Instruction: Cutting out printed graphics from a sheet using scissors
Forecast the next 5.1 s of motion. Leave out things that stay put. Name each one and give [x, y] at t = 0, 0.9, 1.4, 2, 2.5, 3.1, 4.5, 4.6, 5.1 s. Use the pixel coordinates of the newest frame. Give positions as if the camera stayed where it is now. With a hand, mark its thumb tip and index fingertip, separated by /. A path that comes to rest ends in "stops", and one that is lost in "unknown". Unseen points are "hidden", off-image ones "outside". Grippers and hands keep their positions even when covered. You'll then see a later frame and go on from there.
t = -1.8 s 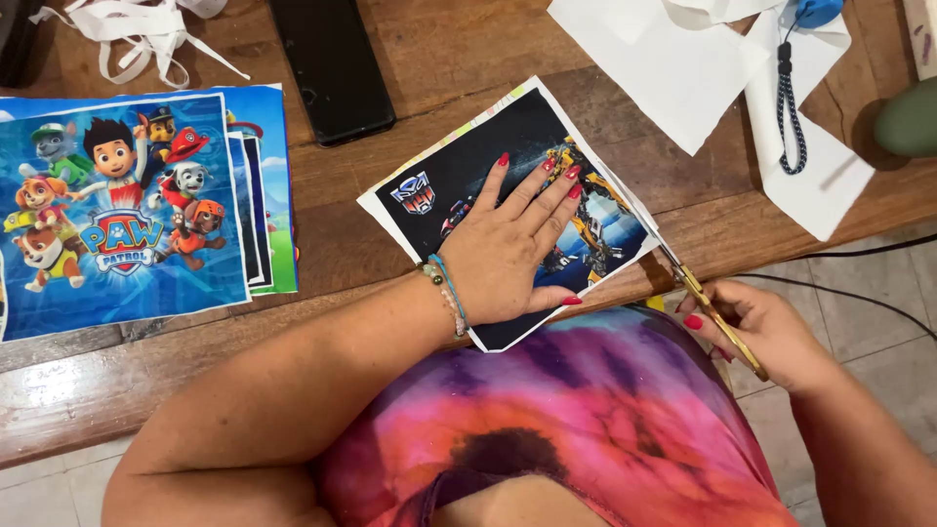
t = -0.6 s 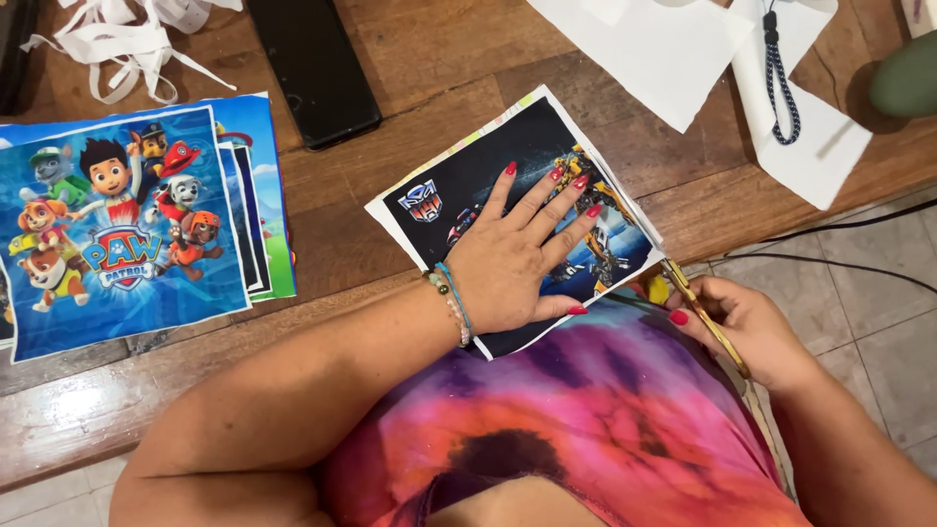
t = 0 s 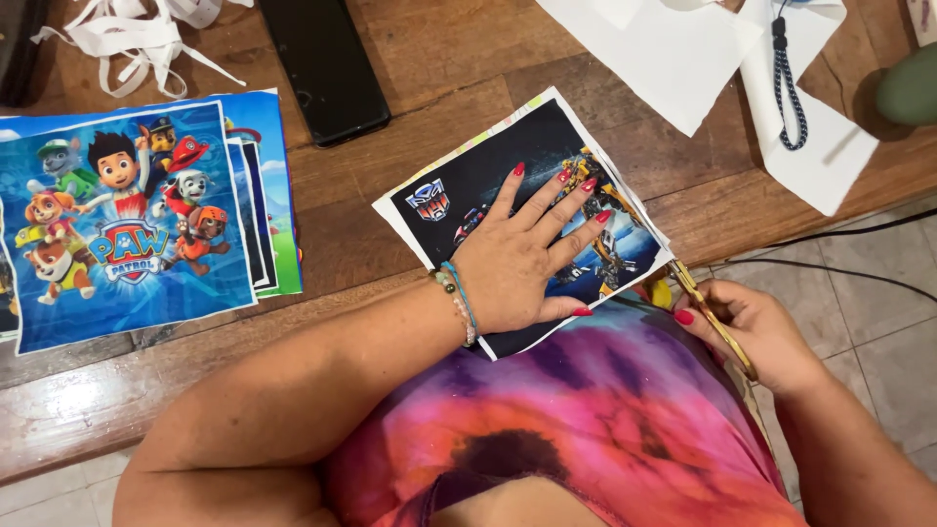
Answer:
Transformers printed fabric: [520, 220] [541, 237] [432, 206] [345, 180] [355, 196] [346, 196] [338, 200] [338, 198] [328, 193]
gold-handled scissors: [684, 278] [683, 265] [607, 164] [517, 110] [499, 123] [490, 119] [502, 123] stops
left hand: [588, 314]/[603, 225] [550, 142]/[529, 114] [421, 123]/[420, 100] [342, 86]/[339, 75] [370, 100]/[357, 99] [362, 99]/[354, 101] [343, 95]/[349, 95] [337, 90]/[338, 102] [313, 79]/[323, 80]
right hand: [681, 319]/[680, 315] [686, 313]/[687, 307] [630, 211]/[619, 199] [547, 149]/[533, 147] [526, 168]/[510, 146] [516, 166]/[505, 154] [528, 170]/[514, 155] stops

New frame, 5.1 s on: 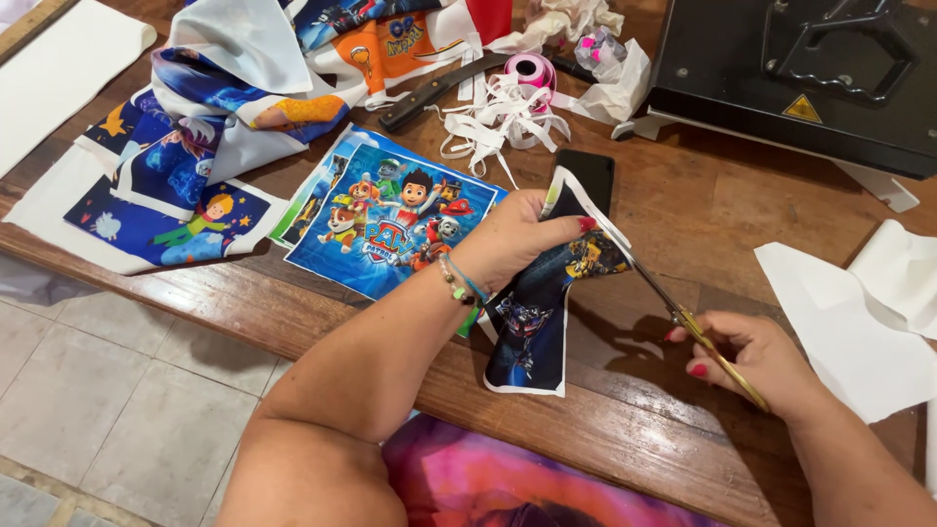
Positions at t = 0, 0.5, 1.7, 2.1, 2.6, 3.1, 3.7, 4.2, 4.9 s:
Transformers printed fabric: [545, 290] [546, 298] [546, 305] [547, 313] [547, 302] [544, 310] [543, 313] [543, 317] [544, 322]
gold-handled scissors: [685, 318] [674, 310] [673, 313] [670, 310] [683, 312] [669, 311] stops
left hand: [590, 223]/[592, 225] [603, 242]/[598, 249] [610, 254]/[618, 258] [615, 265]/[624, 269] [599, 229]/[605, 242] [607, 248]/[623, 261] [610, 254]/[616, 269] [613, 247]/[618, 270] [617, 258]/[616, 285]
right hand: [684, 366]/[674, 340] [673, 364]/[666, 337] [672, 361]/[668, 341] [667, 361]/[666, 338] [681, 361]/[673, 338] [667, 364]/[671, 333] stops

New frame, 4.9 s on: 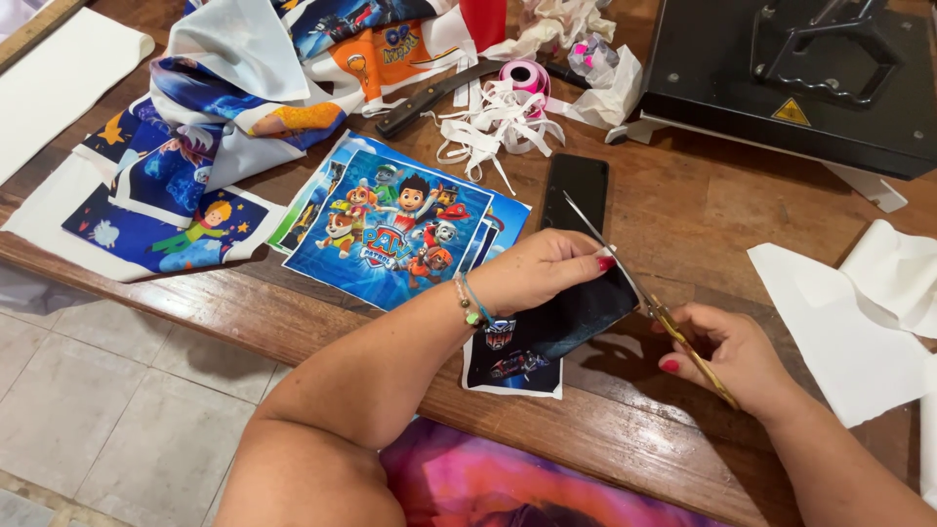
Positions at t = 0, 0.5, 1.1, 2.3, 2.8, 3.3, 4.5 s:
Transformers printed fabric: [539, 325] [541, 339] [569, 363] [581, 360] [587, 357] [590, 363] [569, 340]
gold-handled scissors: [659, 312] [685, 303] [710, 332] stops
black heat press lid: [796, 66] [796, 66] [796, 66] hidden hidden [903, 31] outside
left hand: [609, 261]/[609, 288] [618, 280]/[581, 296] [624, 333]/[611, 330] [626, 334]/[604, 337] [618, 334]/[603, 334] [624, 338]/[600, 340] [604, 293]/[609, 266]
right hand: [657, 362]/[660, 332] [702, 347]/[721, 320] [781, 113]/[812, 90] unknown

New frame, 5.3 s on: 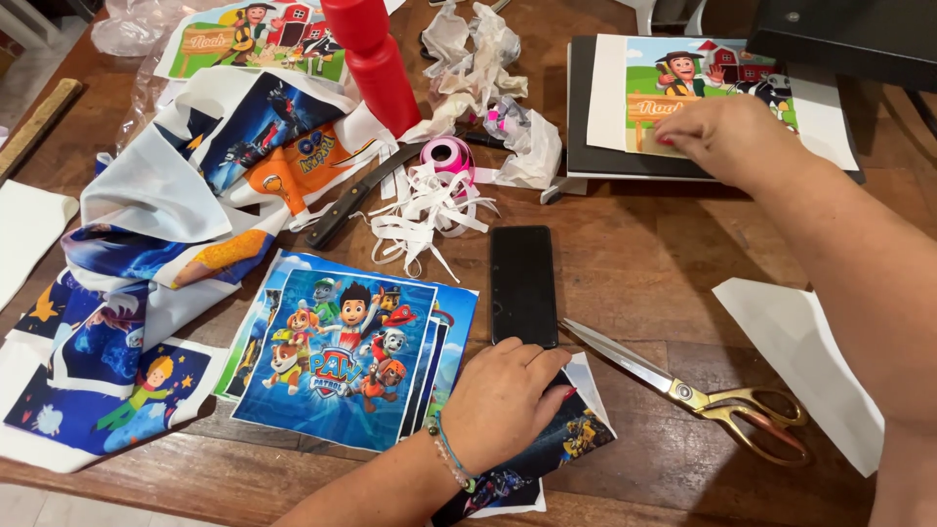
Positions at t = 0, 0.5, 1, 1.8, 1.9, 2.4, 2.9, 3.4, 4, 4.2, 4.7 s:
Transformers printed fabric: [542, 444] [546, 445] [542, 449] [509, 455] stops
farm cartoon printed fabric: [712, 97] [713, 98] [699, 97] [601, 373] [584, 360] [579, 341] [588, 333] [593, 329] [595, 327] [592, 330] [408, 311]
left hand: [565, 391]/[567, 357] [572, 400]/[573, 364] [571, 394]/[573, 360] [546, 348]/[548, 345] [541, 344]/[540, 348] [517, 318]/[508, 277] [531, 349]/[518, 274] [524, 349]/[547, 326] [525, 347]/[537, 292] [528, 351]/[531, 286] [373, 314]/[382, 220]
right hand: [669, 135]/[659, 134] [774, 106]/[826, 105] [732, 94]/[741, 94] [670, 345]/[666, 308] [673, 349]/[674, 321] [670, 345]/[666, 299] [665, 356]/[658, 300] [666, 339]/[662, 318] [676, 338]/[666, 301] stops

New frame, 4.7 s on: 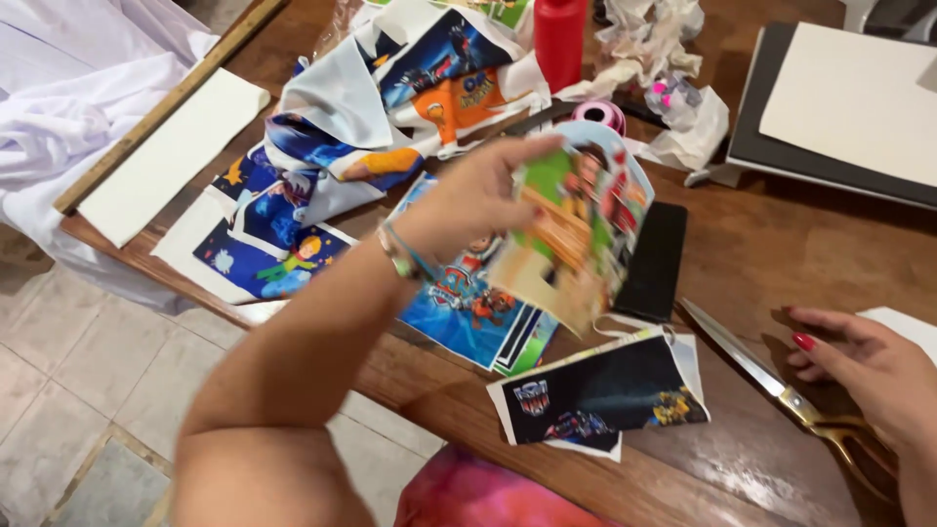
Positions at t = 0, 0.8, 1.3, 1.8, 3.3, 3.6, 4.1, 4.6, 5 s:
Transformers printed fabric: [600, 395] [600, 395] [600, 395] [600, 395] [641, 399] [634, 416] [671, 487] [602, 511] outside
farm cartoon printed fabric: [574, 227] [437, 80] [476, 22] hidden hidden hidden hidden hidden hidden
thin white fabric strip: [627, 322] [627, 322] [627, 322] [627, 322] [627, 322] [627, 322] [627, 322] [627, 322] [661, 431]
left hand: [542, 222]/[567, 144] [417, 77]/[452, 14] [464, 25]/[474, 7] [479, 52]/[495, 31] [611, 387]/[599, 371] [615, 390]/[614, 384] [573, 498]/[581, 492] [602, 487]/[555, 475] outside
right hand: [805, 343]/[795, 314] [821, 348]/[806, 325] [829, 353]/[812, 333] [848, 368]/[832, 350] [796, 498]/[794, 484] [728, 464]/[724, 430] outside [740, 449]/[728, 421] [661, 421]/[671, 414]

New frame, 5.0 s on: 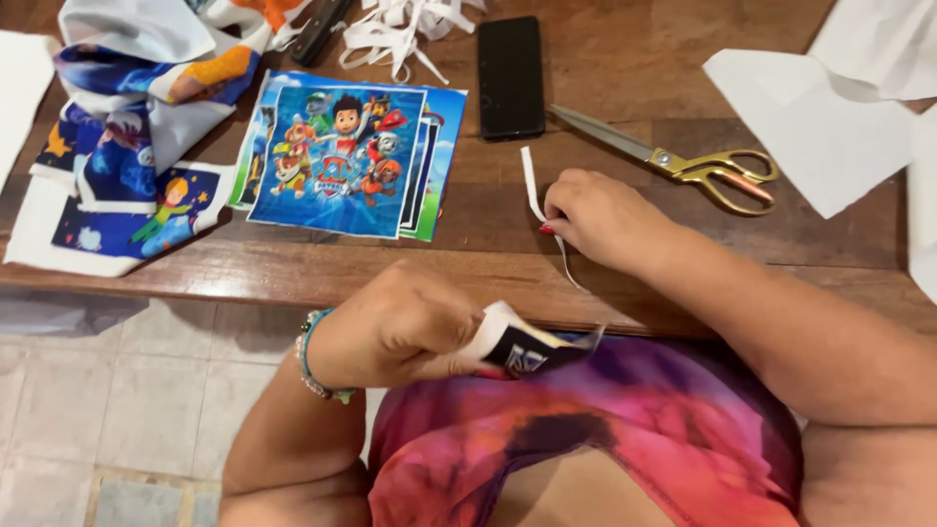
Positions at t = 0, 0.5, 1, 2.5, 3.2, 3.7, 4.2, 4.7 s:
Transformers printed fabric: [524, 344] [540, 251] [563, 240] [593, 218] [600, 227] [602, 229] stops
gold-handled scissors: [665, 161] [670, 161] [750, 243] [799, 410] [798, 369] [797, 370] stops
thin white fabric strip: [543, 220] [665, 40] stops
left hand: [497, 361]/[441, 354] [532, 228]/[555, 176] [590, 317]/[619, 251] [610, 312]/[651, 240] [612, 323]/[653, 258] [613, 325]/[655, 260] stops
right hand: [554, 222]/[560, 212] [745, 161]/[743, 150] [807, 310]/[800, 251] [832, 464]/[806, 422] [801, 411]/[786, 378] [795, 409]/[777, 384] [795, 410]/[781, 388] [784, 408]/[771, 386]

